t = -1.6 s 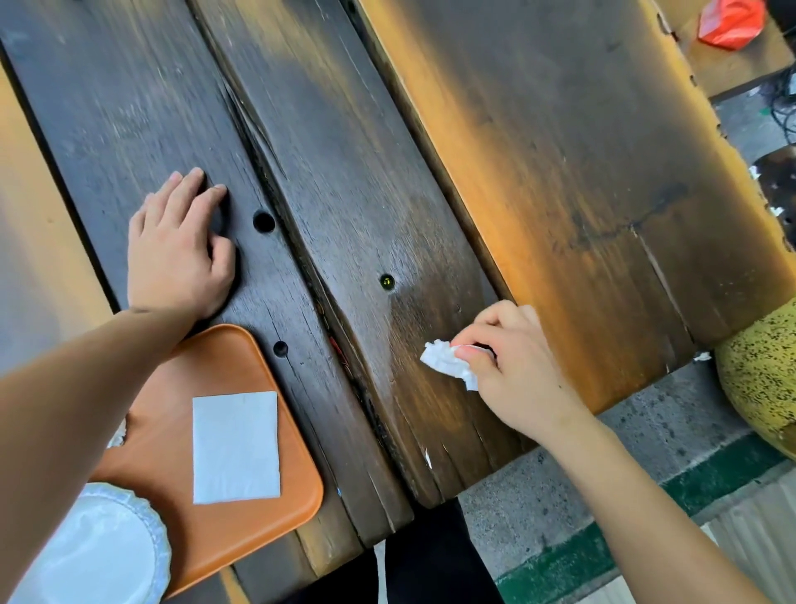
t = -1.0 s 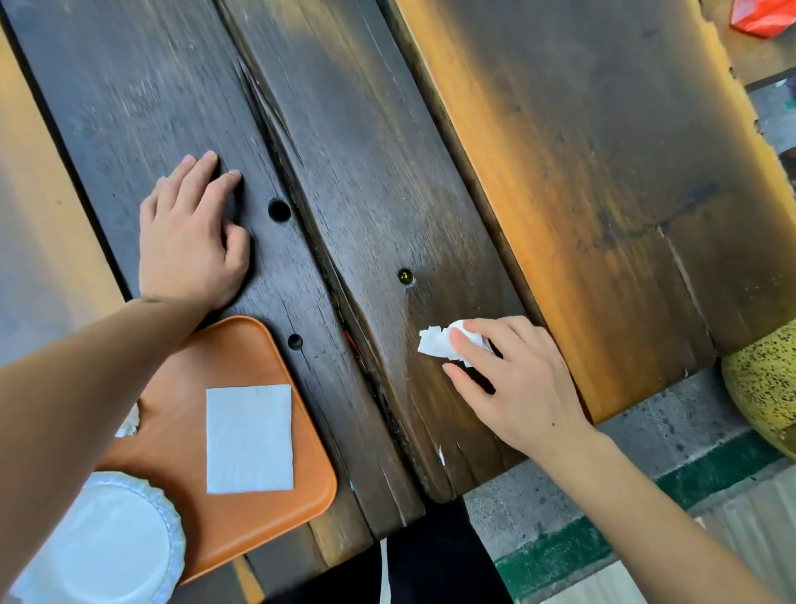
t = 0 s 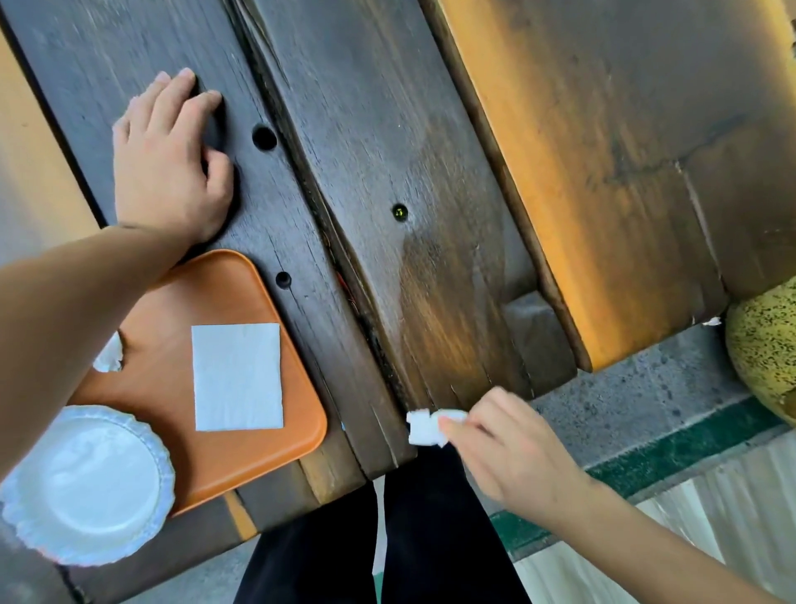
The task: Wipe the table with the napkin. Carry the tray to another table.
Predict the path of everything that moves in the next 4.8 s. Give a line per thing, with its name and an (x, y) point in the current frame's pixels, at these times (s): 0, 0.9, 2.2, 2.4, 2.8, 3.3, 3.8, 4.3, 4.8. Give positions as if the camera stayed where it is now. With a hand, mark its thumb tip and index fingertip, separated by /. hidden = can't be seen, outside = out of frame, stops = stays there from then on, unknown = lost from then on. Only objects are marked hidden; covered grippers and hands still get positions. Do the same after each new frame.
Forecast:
crumpled white napkin: (433, 426) (499, 204) (450, 138) (444, 190) (469, 382) (269, 333) (173, 307) (164, 303) (182, 301)
left hand: (208, 153)/(207, 97) (210, 154)/(208, 99) (209, 155)/(207, 96) (207, 154)/(206, 96) (209, 153)/(208, 97) (215, 155)/(209, 98) (109, 183)/(112, 130) (89, 186)/(94, 136) (105, 219)/(92, 159)
right hand: (469, 423)/(450, 417) (502, 208)/(489, 174) (478, 152)/(455, 131) (480, 200)/(449, 181) (498, 380)/(462, 371) (286, 323)/(264, 313) (179, 299)/(167, 298) (180, 308)/(146, 295) (222, 387)/(220, 346)

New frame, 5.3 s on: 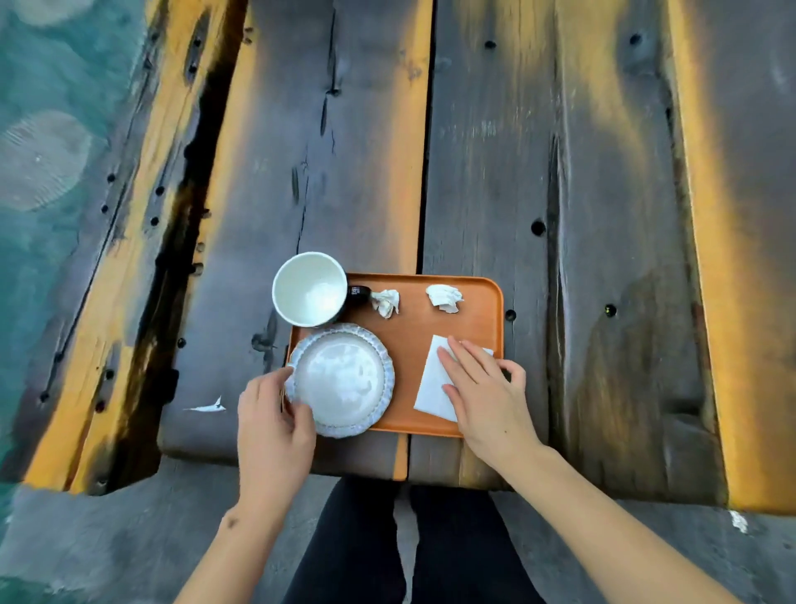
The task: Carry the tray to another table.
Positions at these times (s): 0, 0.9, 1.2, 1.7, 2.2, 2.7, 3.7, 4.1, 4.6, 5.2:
crumpled white napkin: (444, 298) (444, 298) (444, 298) (440, 265) (385, 247) (178, 418) outside outside outside outside
orange tray with dishes: (396, 354) (398, 354) (400, 354) (388, 337) (342, 378) (232, 551) outside outside outside outside
left hand: (298, 399)/(294, 376) (285, 352)/(288, 346) (289, 343)/(292, 343) (256, 321)/(282, 332) (146, 388)/(184, 383) outside outside outside outside outside
right hand: (452, 384)/(446, 356) (491, 367)/(499, 363) (487, 367)/(500, 360) (506, 346)/(509, 336) (510, 309)/(485, 319) (328, 411)/(321, 421) outside outside outside outside

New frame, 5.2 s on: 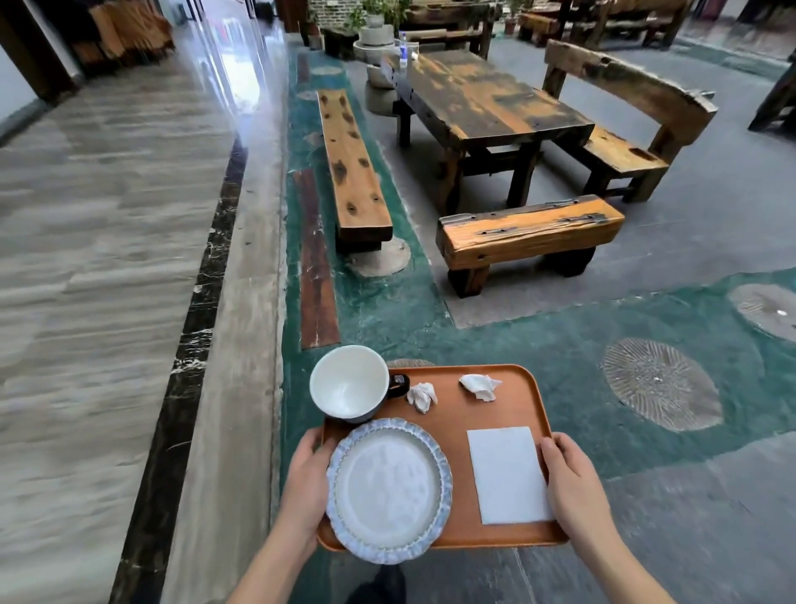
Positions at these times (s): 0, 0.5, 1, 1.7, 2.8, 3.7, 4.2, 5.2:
crumpled white napkin: (480, 386) (440, 254) (443, 179) (422, 115) (428, 78) (433, 65) (449, 61) (446, 76)
orange tray with dishes: (440, 456) (411, 292) (423, 204) (402, 129) (417, 86) (416, 69) (431, 61) (431, 71)
left hand: (346, 431)/(351, 427) (348, 274)/(350, 274) (372, 192)/(371, 195) (367, 120)/(368, 120) (391, 84)/(393, 85) (400, 62)/(400, 65) (420, 52)/(420, 55) (430, 65)/(432, 68)
right hand: (545, 442)/(533, 459) (481, 284)/(472, 293) (477, 196)/(469, 202) (442, 125)/(439, 128) (444, 81)/(439, 80) (441, 68)/(436, 73) (452, 66)/(446, 68) (439, 73)/(436, 75)

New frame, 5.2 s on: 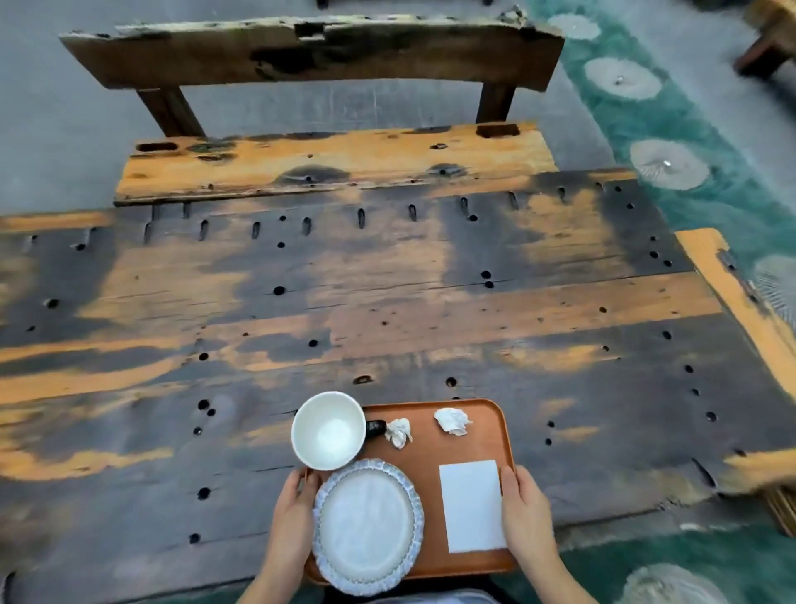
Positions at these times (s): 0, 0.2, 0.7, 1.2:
crumpled white napkin: (451, 421) (435, 427) (410, 387) (406, 371)
orange tray with dishes: (414, 489) (403, 487) (385, 435) (382, 417)
left hand: (320, 470)/(325, 460) (311, 473)/(321, 478) (303, 443)/(314, 450) (302, 420)/(301, 417)
right hand: (504, 463)/(490, 475) (484, 465)/(470, 481) (453, 416)/(446, 426) (446, 401)/(447, 399)

